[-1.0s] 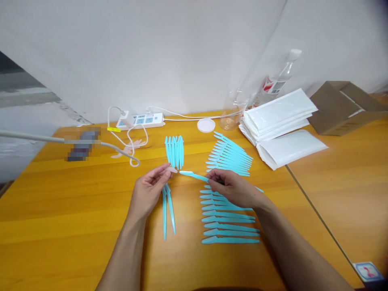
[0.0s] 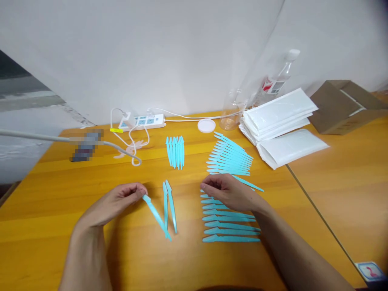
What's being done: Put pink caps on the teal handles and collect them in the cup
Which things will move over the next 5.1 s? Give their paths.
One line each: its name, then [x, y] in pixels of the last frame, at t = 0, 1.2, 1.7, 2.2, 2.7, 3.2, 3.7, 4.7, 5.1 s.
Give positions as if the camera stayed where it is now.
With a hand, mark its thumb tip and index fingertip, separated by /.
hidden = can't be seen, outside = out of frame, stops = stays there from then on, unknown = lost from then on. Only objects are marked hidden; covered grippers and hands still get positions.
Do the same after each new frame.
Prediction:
teal handle: [183, 152] [183, 150] [186, 143] [195, 182] [190, 182] [154, 213] stops
teal handle: hidden hidden hidden hidden hidden [183, 152] [182, 150] [199, 162] [194, 176]
pink cap: [145, 197] [158, 187] stops
pink cap: hidden hidden [154, 165] [178, 185] [183, 180] [151, 192] [154, 188] stops
left hand: [147, 192]/[147, 196] [133, 166]/[130, 166] [151, 170]/[151, 171] [174, 188]/[173, 195] [175, 181]/[176, 185] [154, 188]/[151, 192] [122, 160]/[119, 157] [128, 159]/[129, 158] [169, 176]/[171, 175]
right hand: [202, 186]/[206, 195] [182, 154]/[188, 156] [190, 151]/[189, 150] [204, 185]/[199, 179] [198, 193]/[192, 182] [200, 189]/[199, 193] [182, 154]/[187, 155] [211, 169]/[211, 172] [210, 178]/[212, 185]

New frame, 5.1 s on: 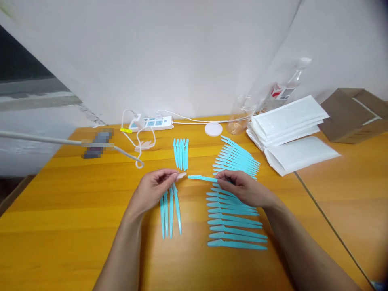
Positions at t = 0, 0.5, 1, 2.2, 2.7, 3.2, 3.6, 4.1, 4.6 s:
teal handle: [204, 178] [204, 184] [158, 215] [157, 212] stops
teal handle: hidden hidden [189, 154] [200, 149] [204, 177] [198, 184] [153, 210] [151, 210] [146, 228]
pink cap: [182, 175] [192, 185] [146, 197] [156, 188] stops
pink cap: hidden hidden hidden hidden [182, 175] [177, 175] [146, 191] [151, 188] [151, 192]
left hand: [176, 176]/[178, 176] [189, 184]/[191, 184] [147, 193]/[146, 193] [134, 164]/[133, 164] [178, 177]/[178, 175] [170, 174]/[169, 171] [146, 189]/[148, 189] [154, 185]/[153, 187] unknown
right hand: [217, 181]/[219, 188] [215, 188]/[216, 194] [209, 188]/[212, 199] [206, 158]/[203, 155] [212, 180]/[207, 178] [204, 194]/[198, 186] [205, 186]/[205, 191] [191, 162]/[195, 164] [191, 158]/[192, 159]

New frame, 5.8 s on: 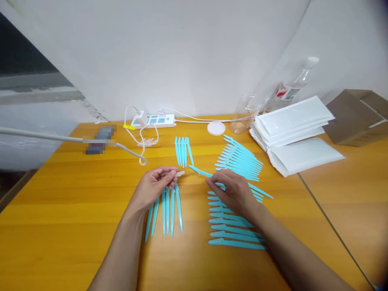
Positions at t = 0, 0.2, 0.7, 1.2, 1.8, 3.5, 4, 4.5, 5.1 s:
teal handle: [204, 173] [201, 174] [198, 179] [198, 180] [189, 181] [135, 218] stops
teal handle: [190, 151] [190, 151] [190, 151] [190, 151] [190, 151] [197, 150] [185, 161] [169, 176] [188, 180]
pink cap: [180, 173] [180, 173] [188, 178] [190, 179] [181, 177] [150, 190] hidden hidden hidden
pink cap: hidden hidden hidden hidden hidden hidden [153, 169] [156, 172] [159, 176]
left hand: [177, 172]/[178, 173] [178, 172]/[179, 172] [184, 177]/[185, 178] [185, 179]/[186, 179] [173, 175]/[174, 174] [143, 150]/[147, 148] [149, 171]/[160, 171] [179, 178]/[182, 167] [152, 178]/[164, 171]
right hand: [210, 181]/[210, 184] [213, 181]/[204, 175] [212, 186]/[204, 181] [211, 186]/[202, 182] [204, 203]/[194, 185] [207, 158]/[208, 160] unknown

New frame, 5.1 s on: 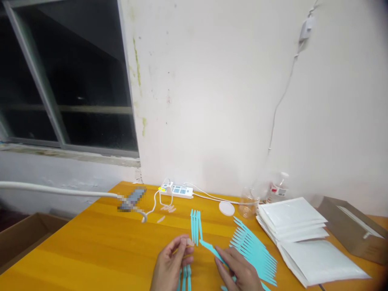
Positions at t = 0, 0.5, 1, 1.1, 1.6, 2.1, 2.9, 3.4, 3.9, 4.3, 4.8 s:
teal handle: [213, 251] [214, 259] [186, 272] [193, 271] [211, 259] [216, 253] [213, 258] [212, 262] hidden hidden hidden
pink cap: [190, 242] [203, 250] [176, 239] [184, 243] [196, 253] [193, 247] [195, 253] [198, 258] hidden hidden hidden
pink cap: [161, 219] [161, 219] [161, 219] [161, 219] [161, 219] [161, 219] [161, 219] [161, 219] [161, 219] [161, 219] [169, 221]
left hand: [189, 241]/[191, 240] [206, 249]/[206, 249] [180, 245]/[177, 246] [188, 247]/[186, 250] [193, 249]/[193, 252] [193, 244]/[191, 257] [192, 249]/[190, 263] [197, 252]/[195, 265] unknown
right hand: [217, 262]/[211, 248] [219, 273]/[212, 255] unknown

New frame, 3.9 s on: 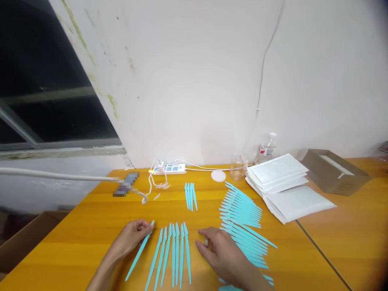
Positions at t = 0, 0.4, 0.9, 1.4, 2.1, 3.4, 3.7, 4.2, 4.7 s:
teal handle: [195, 196] [194, 196] [197, 190] [201, 207] [202, 212] [148, 251] stops
teal handle: [192, 197] [192, 197] [192, 197] [192, 197] [192, 197] [196, 189] [198, 193] [206, 210] [203, 211]
pink cap: [157, 196] [157, 196] [163, 198] [185, 206] [192, 212] [155, 231] stops
pink cap: hidden hidden hidden hidden hidden hidden hidden [183, 209] [191, 211]
right hand: [199, 242]/[197, 237] [196, 198]/[199, 198] [203, 197]/[204, 196] [214, 208]/[208, 205] [213, 212]/[207, 208] [202, 198]/[203, 195] [208, 198]/[206, 196] [211, 213]/[211, 213] [208, 214]/[208, 213]

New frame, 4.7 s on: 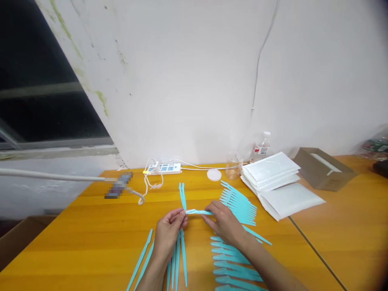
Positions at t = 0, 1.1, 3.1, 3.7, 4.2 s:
teal handle: [199, 212] [145, 245] stops
teal handle: [184, 196] [186, 194] [122, 245] [140, 246] [140, 246]
teal handle: hidden [184, 194] [184, 194] [191, 189] [205, 201]
pink cap: [187, 212] [151, 232] hidden hidden hidden
pink cap: hidden hidden [134, 222] [147, 232] hidden
left hand: [186, 211]/[184, 210] [162, 186]/[162, 187] [142, 223]/[137, 225] [160, 186]/[160, 188] [179, 201]/[178, 199]
right hand: [205, 215]/[205, 213] [188, 197]/[188, 199] [192, 203]/[195, 204] [195, 198]/[197, 194] [209, 206]/[207, 208]

